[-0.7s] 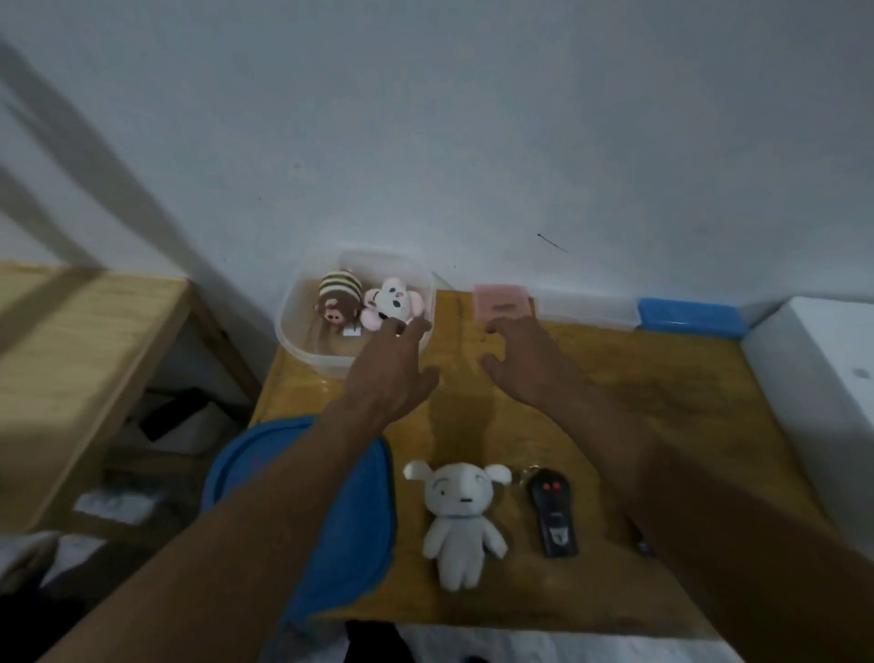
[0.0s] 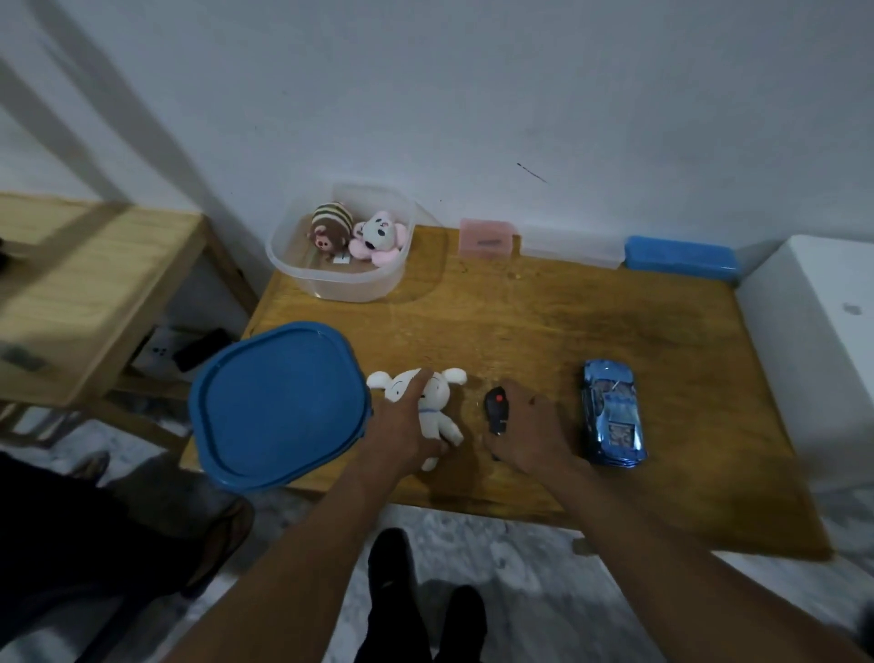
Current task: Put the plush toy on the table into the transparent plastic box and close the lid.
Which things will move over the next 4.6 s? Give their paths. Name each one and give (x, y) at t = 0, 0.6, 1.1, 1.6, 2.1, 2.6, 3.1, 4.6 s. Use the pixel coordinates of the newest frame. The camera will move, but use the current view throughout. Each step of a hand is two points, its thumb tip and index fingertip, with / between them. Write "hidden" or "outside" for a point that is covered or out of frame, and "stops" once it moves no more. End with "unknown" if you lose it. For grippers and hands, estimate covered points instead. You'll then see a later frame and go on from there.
white plush dog toy: (426, 410) (364, 280) (260, 191) (302, 196) (316, 232) (315, 236) (271, 234) hidden
black car key fob with red buttons: (497, 410) (466, 291) (334, 205) (347, 210) (358, 246) (350, 253) (325, 247) hidden
blue plastic lid: (281, 405) (281, 405) (281, 405) (281, 405) (281, 405) (281, 405) (281, 405) (327, 221)
left hand: (448, 445)/(430, 367) (388, 313)/(361, 235) (282, 227)/(269, 154) (319, 220)/(313, 173) (326, 249)/(323, 205) (301, 246)/(316, 202) (239, 286)/(250, 257) (236, 198)/(235, 173)
right hand: (477, 434)/(502, 377) (451, 315)/(476, 256) (317, 228)/(357, 182) (337, 230)/(365, 192) (354, 260)/(374, 229) (355, 244)/(375, 213) (338, 291)/(350, 284) (384, 215)/(391, 188)

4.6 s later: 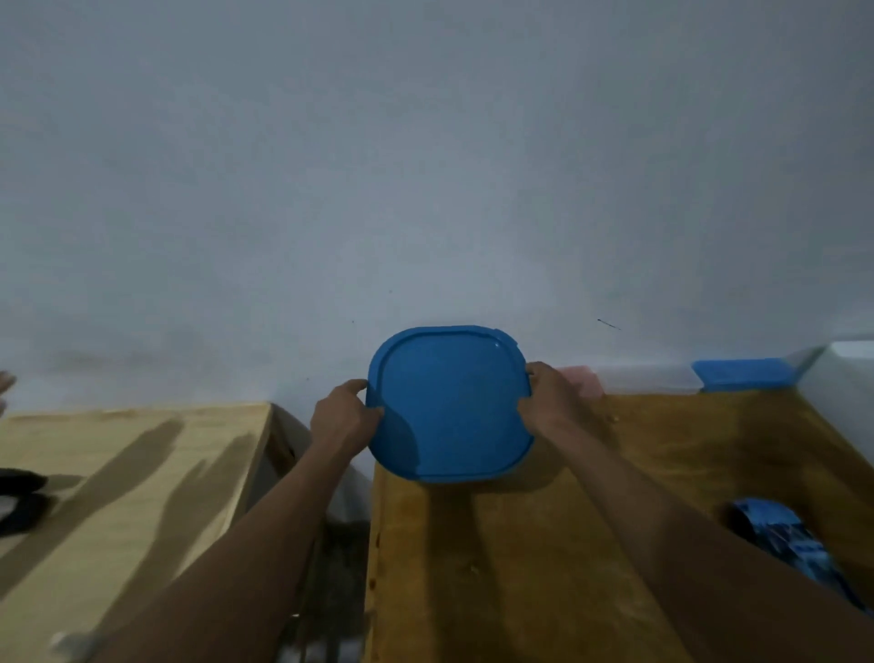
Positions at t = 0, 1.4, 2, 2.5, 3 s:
blue plastic lid: (449, 403) (452, 416) stops
left hand: (377, 403)/(363, 375) (381, 403)/(379, 401) (388, 414)/(374, 391) (406, 439)/(396, 369) (410, 438)/(394, 371)
right hand: (533, 397)/(523, 367) (512, 398)/(511, 389) (506, 402)/(508, 381) (499, 410)/(499, 385) (494, 398)/(495, 372)

